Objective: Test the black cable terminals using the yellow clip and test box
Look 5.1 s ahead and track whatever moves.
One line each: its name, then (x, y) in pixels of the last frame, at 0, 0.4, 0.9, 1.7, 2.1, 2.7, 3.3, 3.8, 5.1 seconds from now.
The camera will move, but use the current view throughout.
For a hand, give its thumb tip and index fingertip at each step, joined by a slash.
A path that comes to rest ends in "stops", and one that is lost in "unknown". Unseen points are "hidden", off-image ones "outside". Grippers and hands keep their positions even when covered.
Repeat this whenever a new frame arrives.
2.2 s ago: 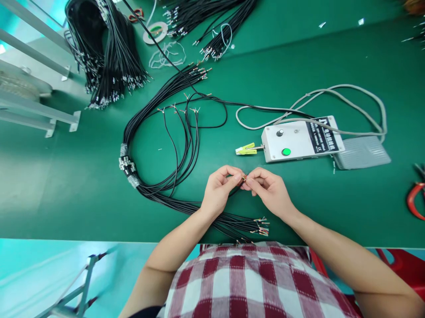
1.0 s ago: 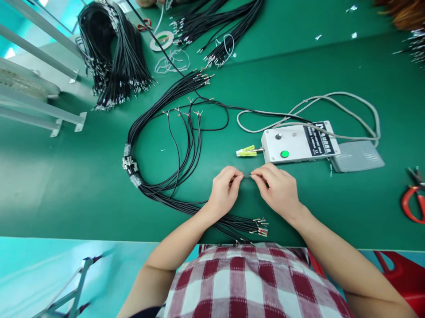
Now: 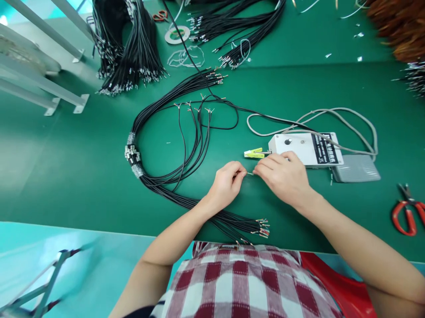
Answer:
black cable with stripped ends: (247, 173) (239, 156) (242, 155) (242, 154) (235, 153) (233, 156) (214, 150) stops
black cable with stripped ends: hidden hidden hidden hidden hidden hidden hidden (250, 219) (249, 177)
left hand: (244, 172)/(244, 178) (239, 156)/(237, 160) (240, 153)/(241, 157) (241, 154)/(241, 157) (234, 154)/(234, 157) (239, 161)/(235, 151) (231, 202)/(232, 202) (247, 214)/(246, 216) (253, 177)/(252, 179)
right hand: (257, 166)/(258, 170) (256, 149)/(259, 154) (253, 147)/(259, 154) (295, 175)/(295, 173) (293, 173)/(294, 171) (262, 194)/(258, 193) (264, 191)/(260, 189) (265, 190)/(261, 188) (259, 176)/(258, 175)

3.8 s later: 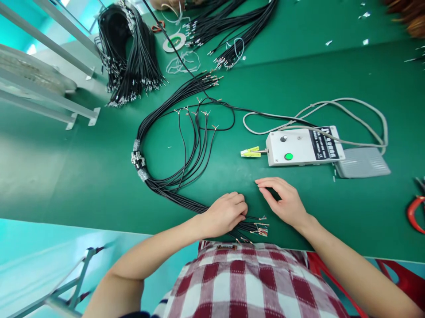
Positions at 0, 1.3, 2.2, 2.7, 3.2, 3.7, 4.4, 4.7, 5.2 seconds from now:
black cable with stripped ends: (248, 218) (243, 177) (251, 178) (247, 175) (245, 169) (238, 154) stops
left hand: (245, 213)/(244, 215) (246, 177)/(247, 179) (254, 175)/(253, 176) (248, 171)/(246, 175) (242, 167)/(244, 171) (237, 153)/(237, 155) (238, 152)/(238, 154) (238, 151)/(239, 154) (235, 151)/(236, 154)
right hand: (262, 189)/(258, 187) (252, 175)/(252, 175) (254, 178)/(256, 183) (255, 178)/(256, 172) (255, 164)/(258, 167) (255, 150)/(255, 152) (256, 149)/(254, 150) (264, 156)/(264, 147) (288, 168)/(291, 167)

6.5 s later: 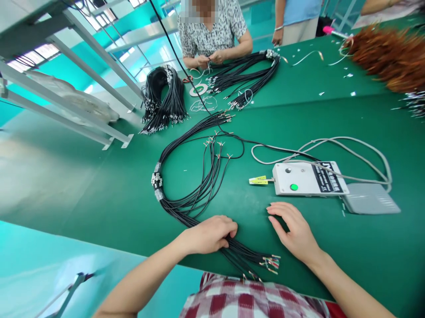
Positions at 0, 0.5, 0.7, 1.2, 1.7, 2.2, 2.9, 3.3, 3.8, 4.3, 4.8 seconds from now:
black cable with stripped ends: hidden (240, 238) (241, 237) (258, 236) (259, 225) (259, 206) (257, 208) (261, 203) (254, 205) (244, 189) (246, 182)
left hand: (228, 246)/(230, 242) (232, 249)/(230, 240) (235, 251)/(228, 247) (257, 245)/(250, 244) (267, 233)/(259, 235) (262, 207)/(265, 210) (265, 209)/(266, 201) (263, 201)/(261, 203) (257, 200)/(254, 204) (246, 186)/(244, 190) (246, 179)/(245, 182)
right hand: (271, 218)/(267, 212) (272, 217)/(268, 214) (273, 216)/(269, 216) (263, 251)/(254, 258) (276, 210)/(272, 211) (265, 241)/(257, 241) (261, 206)/(264, 209) (262, 207)/(264, 211) (260, 206)/(262, 200) (262, 186)/(260, 180) (267, 179)/(265, 181)

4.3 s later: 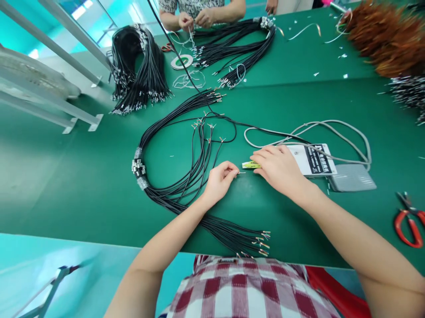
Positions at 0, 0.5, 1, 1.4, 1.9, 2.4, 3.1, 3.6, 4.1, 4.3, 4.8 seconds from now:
black cable with stripped ends: (238, 173) (239, 166) (241, 165) (242, 165) (232, 165) (247, 183) (238, 166) (240, 164) (242, 165) (241, 165) (235, 165)
left hand: (240, 170)/(238, 174) (240, 163)/(239, 166) (241, 162)/(241, 165) (240, 163)/(241, 166) (233, 163)/(232, 166) (248, 180)/(247, 183) (237, 164)/(236, 167) (240, 162)/(240, 165) (240, 162)/(241, 165) (240, 163)/(241, 165) (234, 163)/(233, 165)
right hand: (256, 169)/(254, 163) (261, 162)/(259, 164) (259, 164)/(257, 162) (296, 180)/(292, 172) (290, 185)/(289, 182) (250, 181)/(251, 182) (255, 166)/(257, 166) (256, 163)/(257, 165) (284, 167)/(281, 159) (296, 182)/(295, 171) (290, 183)/(288, 173)

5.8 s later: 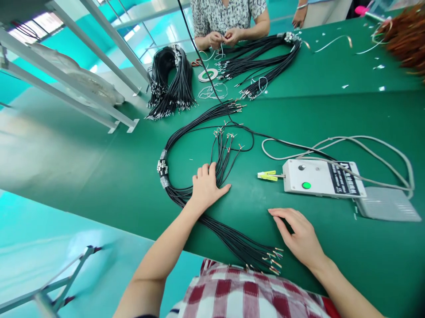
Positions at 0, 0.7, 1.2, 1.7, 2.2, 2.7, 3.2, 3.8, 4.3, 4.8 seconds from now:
black cable with stripped ends: hidden hidden (263, 221) (269, 209) (269, 206) (265, 201) (256, 185) (255, 175) stops
left hand: (224, 178)/(214, 162) (227, 185)/(223, 174) (264, 224)/(270, 223) (267, 212)/(269, 213) (278, 208)/(276, 206) (266, 198)/(263, 201) (257, 183)/(254, 185) (257, 173)/(254, 175) stops
right hand: (276, 220)/(270, 215) (276, 220)/(271, 217) (276, 229)/(266, 228) (279, 211)/(277, 207) (270, 207)/(270, 214) (273, 203)/(271, 201) (272, 182)/(268, 178) (275, 173)/(273, 177) (284, 183)/(282, 173) (277, 175)/(272, 176)

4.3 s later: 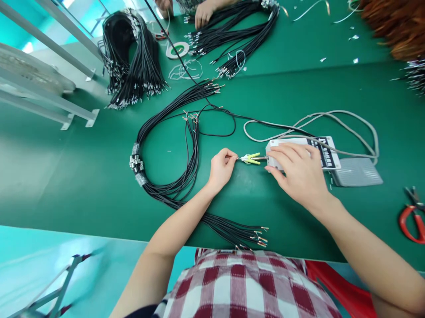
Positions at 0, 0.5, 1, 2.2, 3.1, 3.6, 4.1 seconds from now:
black cable with stripped ends: (238, 159) (238, 160) (239, 159) (215, 166) (207, 155) stops
black cable with stripped ends: hidden hidden hidden hidden (246, 202) (254, 193) (253, 191)
left hand: (238, 156)/(236, 159) (239, 157)/(236, 160) (239, 156)/(238, 159) (211, 149)/(209, 151) (235, 209)/(236, 208) (257, 194)/(256, 198) (264, 191)/(261, 188)
right hand: (267, 164)/(265, 154) (260, 157)/(256, 158) (258, 160)/(257, 156) (277, 196)/(275, 194) (273, 198)/(268, 194) (259, 192)/(258, 191) (255, 190)/(257, 192)

